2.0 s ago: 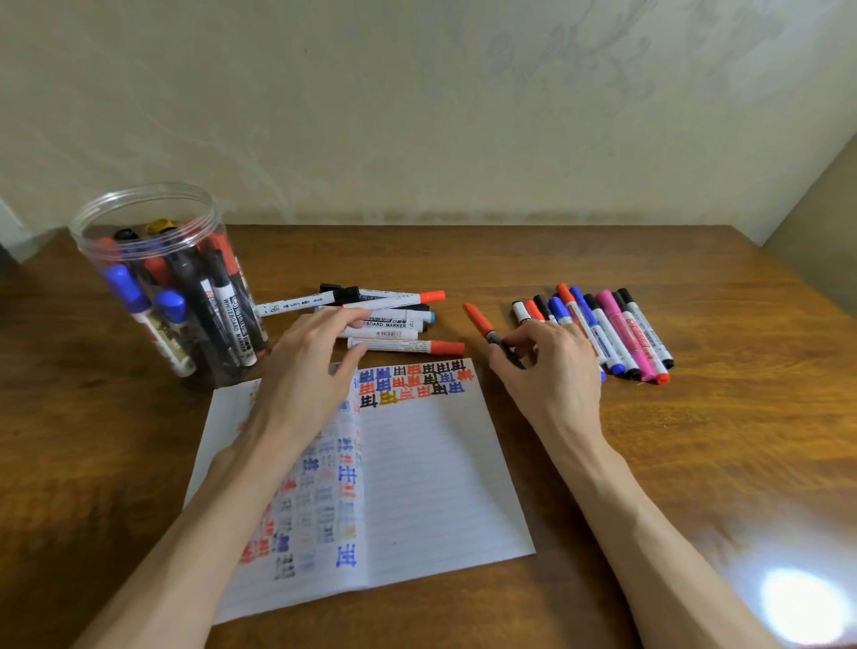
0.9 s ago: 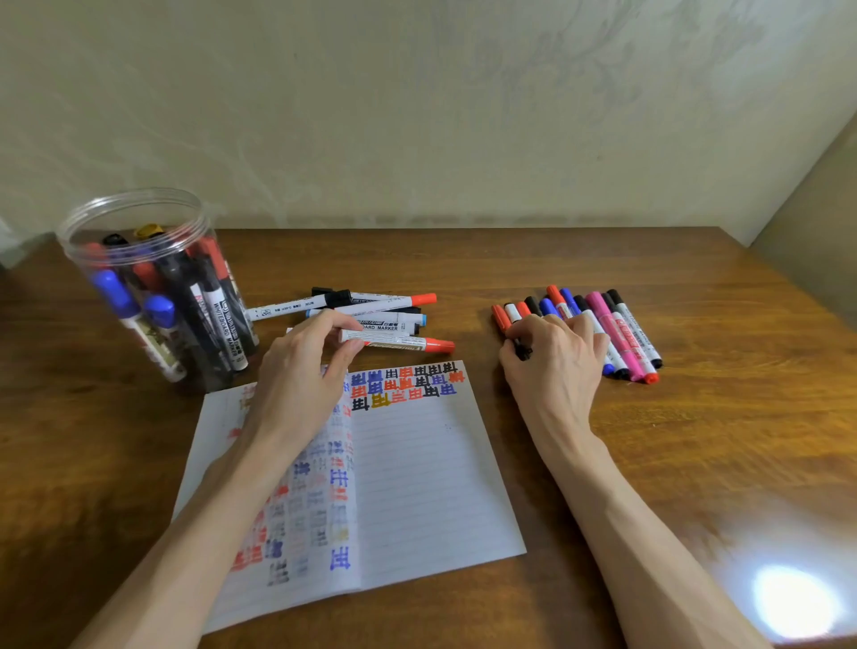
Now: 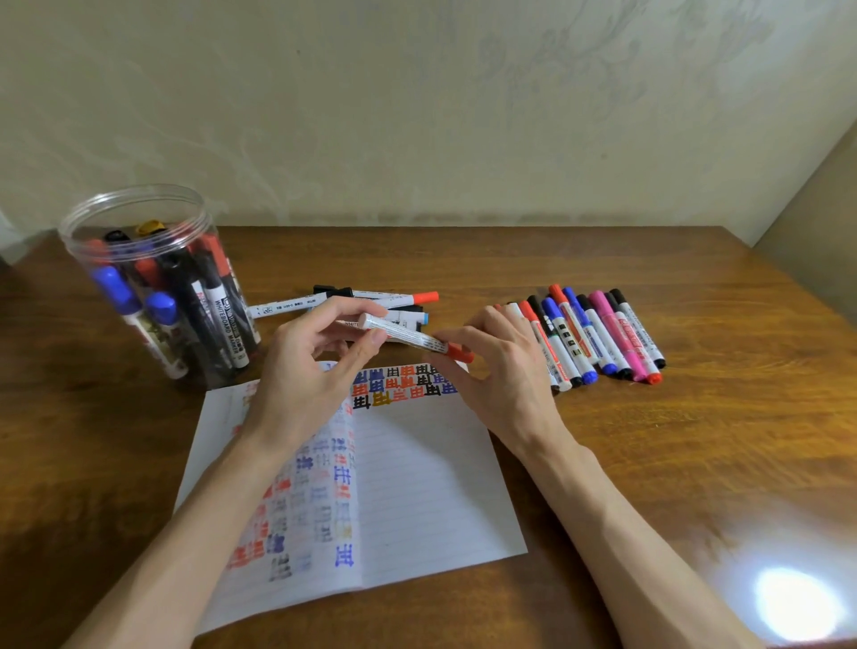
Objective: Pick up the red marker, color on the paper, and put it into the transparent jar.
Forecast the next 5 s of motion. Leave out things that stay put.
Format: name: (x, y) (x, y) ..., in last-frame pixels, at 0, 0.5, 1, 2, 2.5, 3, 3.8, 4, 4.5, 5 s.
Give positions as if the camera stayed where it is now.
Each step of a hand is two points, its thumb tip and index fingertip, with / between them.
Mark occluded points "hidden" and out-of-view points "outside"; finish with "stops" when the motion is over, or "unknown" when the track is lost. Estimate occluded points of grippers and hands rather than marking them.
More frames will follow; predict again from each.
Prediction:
red marker with gold label: (415, 339) (458, 331) (461, 339) (507, 338) (510, 337) (509, 338) (513, 336) (508, 339) stops
left hand: (383, 331)/(381, 305) (416, 377)/(417, 352) (408, 365)/(412, 381) (410, 381)/(412, 394) (406, 374)/(415, 356) (400, 365)/(409, 344) stops
right hand: (433, 350)/(441, 330) (435, 336)/(432, 357) (428, 351)/(418, 358) (482, 347)/(480, 360) (483, 347)/(488, 363) (478, 351)/(486, 363) (484, 346)/(487, 361) (477, 348)/(481, 359) (475, 353)/(478, 362) (476, 354)/(478, 366)

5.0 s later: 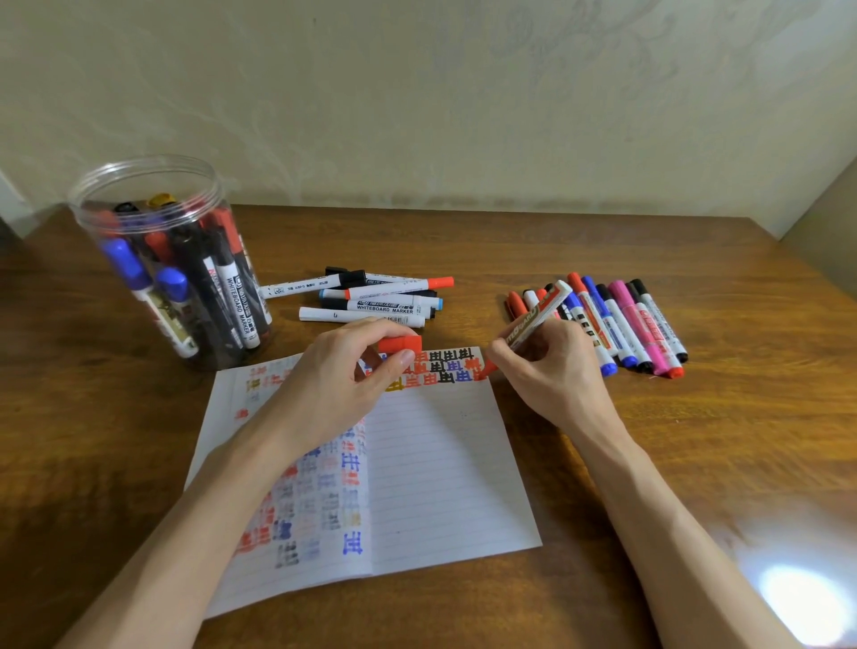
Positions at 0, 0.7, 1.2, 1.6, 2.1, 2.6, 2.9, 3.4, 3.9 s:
red marker with gold label: (525, 328) (533, 324) (522, 315) (472, 339) (457, 343) (421, 314) (310, 217) (43, 88) (141, 167)
left hand: (413, 352)/(422, 331) (407, 356)/(418, 324) (420, 362)/(420, 343) (418, 361)/(421, 344) (397, 349)/(409, 329) (380, 295)/(382, 284) (268, 166)/(262, 138) outside (115, 122)/(91, 97)
right hand: (493, 341)/(495, 354) (499, 336)/(502, 349) (491, 321)/(487, 323) (457, 346)/(451, 340) (475, 344)/(470, 345) (448, 340)/(451, 298) (420, 363)/(425, 313) (369, 397)/(361, 351) (371, 397)/(359, 357)

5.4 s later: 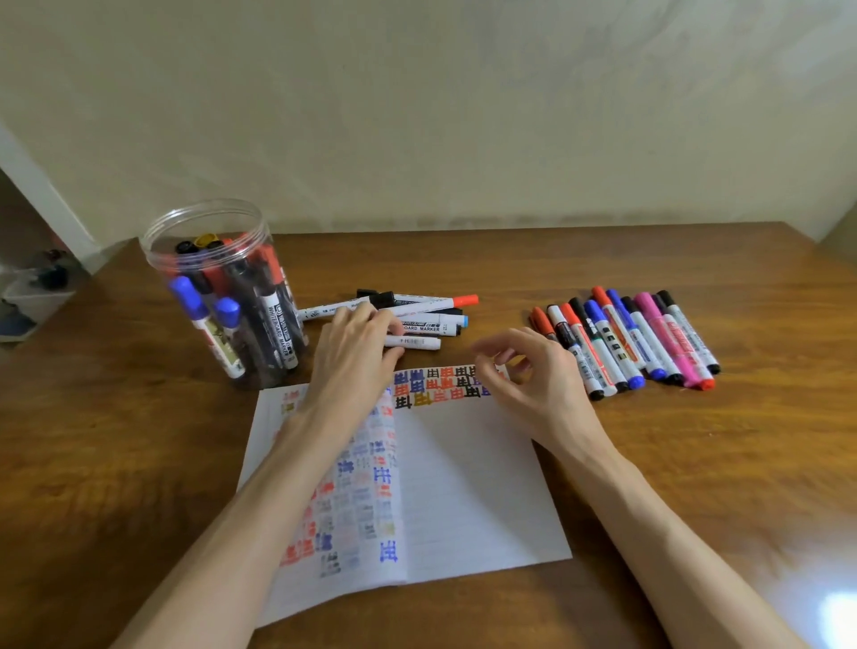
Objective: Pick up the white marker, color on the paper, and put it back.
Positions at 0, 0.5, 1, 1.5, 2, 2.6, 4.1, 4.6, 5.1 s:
all-white marker: (406, 343) (462, 347) (491, 344) (499, 341) (523, 327) (462, 359) (457, 364) (468, 359) (455, 365)
left hand: (408, 342)/(401, 320) (459, 362)/(457, 327) (442, 365)/(444, 354) (441, 365)/(435, 404) (394, 392)/(395, 405) (368, 378)/(379, 380) (371, 380)/(383, 375) stops
right hand: (480, 359)/(472, 348) (482, 331)/(478, 338) (475, 326)/(471, 369) (481, 332)/(471, 354) (500, 319)/(490, 336) (421, 381)/(419, 392) (419, 387)/(417, 401) (426, 380)/(426, 395) (416, 380)/(414, 395)

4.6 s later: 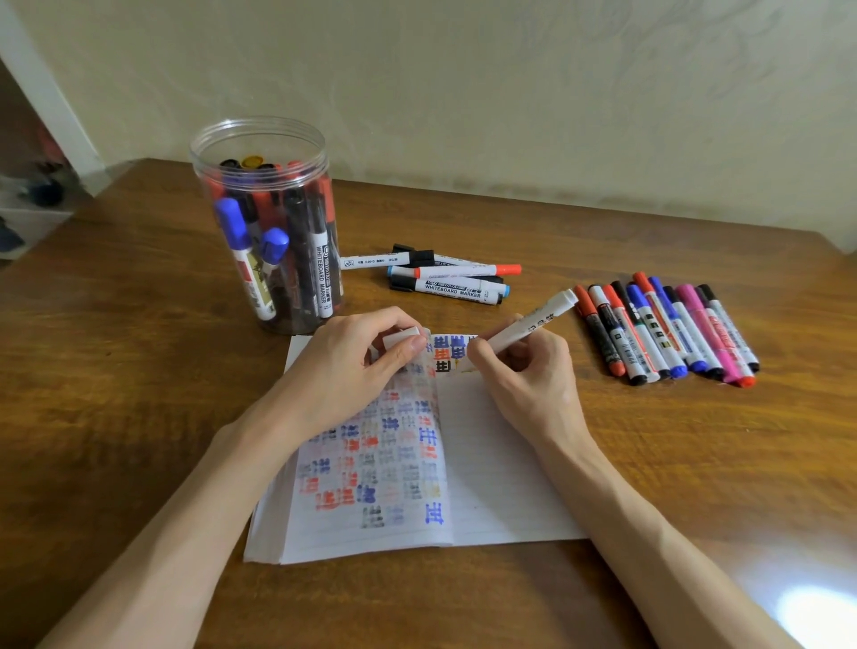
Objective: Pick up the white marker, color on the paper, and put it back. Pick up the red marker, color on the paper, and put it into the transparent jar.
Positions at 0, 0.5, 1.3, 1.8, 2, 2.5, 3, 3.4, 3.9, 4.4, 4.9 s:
all-white marker: (524, 328) (509, 332) (514, 330) (515, 330) (534, 325) (500, 326) (481, 342) (483, 340) (538, 301) (588, 313) (587, 308)
left hand: (425, 336)/(433, 334) (425, 337)/(434, 333) (423, 338)/(432, 333) (426, 335)/(436, 329) (429, 351)/(447, 317) (437, 346)/(445, 328) (425, 338)/(433, 321) (426, 338)/(438, 315) (442, 362)/(434, 285) (442, 285)/(438, 242) (432, 281)/(422, 263)
right hand: (475, 344)/(474, 360) (464, 344)/(465, 358) (466, 349)/(469, 363) (471, 349)/(474, 362) (487, 334)/(486, 344) (468, 331)/(467, 333) (496, 347)/(493, 344) (492, 347)/(487, 340) (544, 323)/(554, 321) (592, 325)/(598, 311) (570, 314)/(593, 300)

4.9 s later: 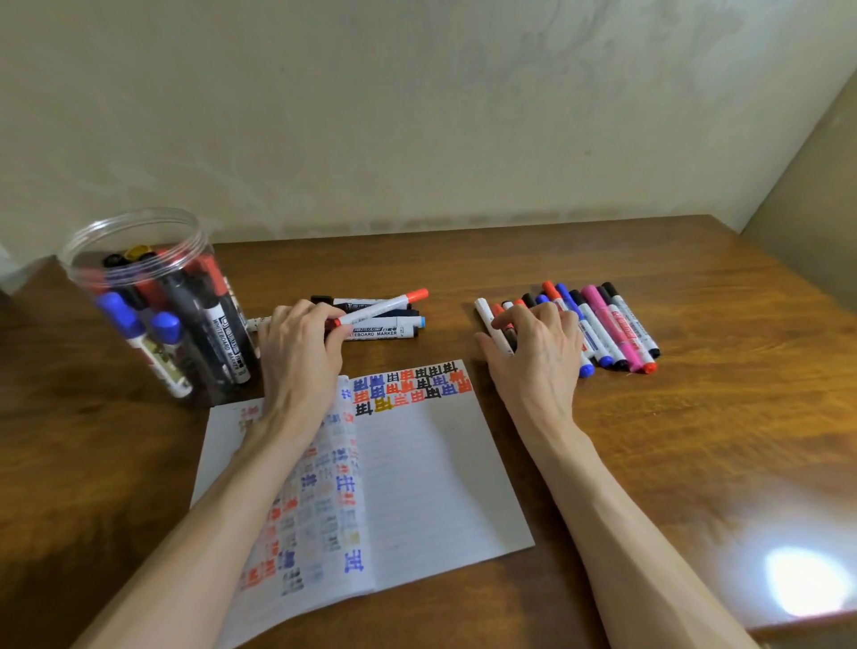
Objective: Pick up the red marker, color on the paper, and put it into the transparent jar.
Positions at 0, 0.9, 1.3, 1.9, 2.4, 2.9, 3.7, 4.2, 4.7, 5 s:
all-white marker: (493, 327) (482, 348) stops
slim white marker with red cap: (380, 308) (426, 343) (411, 357) (412, 353) (412, 355) (412, 353) (417, 352) (421, 349) (487, 319) (430, 347)
left hand: (346, 326)/(336, 311) (381, 427)/(365, 345) (355, 391)/(366, 386) (356, 388)/(369, 401) (357, 390)/(371, 405) (354, 395)/(371, 394) (354, 391)/(371, 404) (369, 385)/(388, 398) (347, 395)/(359, 399) (333, 396)/(339, 410)
right hand: (482, 334)/(501, 317) (404, 349)/(402, 363) (378, 366)/(375, 386) (377, 368)/(371, 376) (368, 368)/(370, 384) (371, 367)/(368, 377) (370, 364)/(370, 383) (385, 352)/(380, 379) (440, 320)/(435, 345) (380, 365)/(382, 379)

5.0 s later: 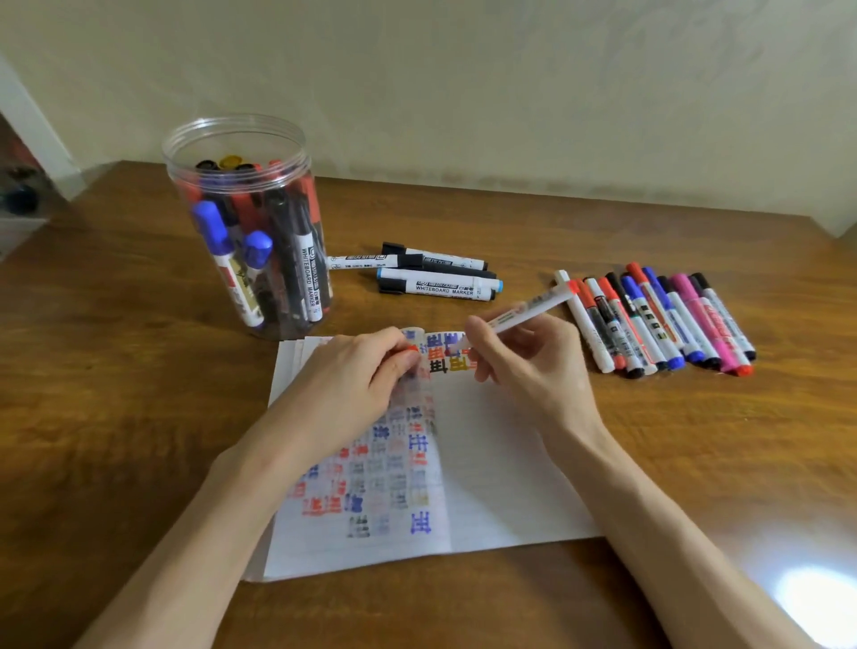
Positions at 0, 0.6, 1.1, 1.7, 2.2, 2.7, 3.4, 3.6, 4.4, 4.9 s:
slim white marker with red cap: (522, 313) (500, 328) (506, 328) (506, 329) (506, 329) (501, 331) (509, 327) (503, 331) (505, 329) (531, 319)
left hand: (418, 348)/(421, 364) (417, 325)/(418, 330) (423, 329)/(421, 336) (421, 331)/(415, 336) (421, 333)/(414, 334) (422, 334)/(417, 334) (421, 333)/(416, 334) (421, 334)/(416, 333) (424, 341)/(421, 330) (427, 351)/(431, 326)
right hand: (471, 323)/(470, 339) (457, 339)/(461, 359) (464, 342)/(468, 360) (463, 344)/(469, 362) (468, 350)/(476, 364) (459, 340)/(460, 357) (465, 340)/(466, 362) (461, 340)/(464, 360) (468, 348)/(474, 367) (491, 319)/(490, 324)

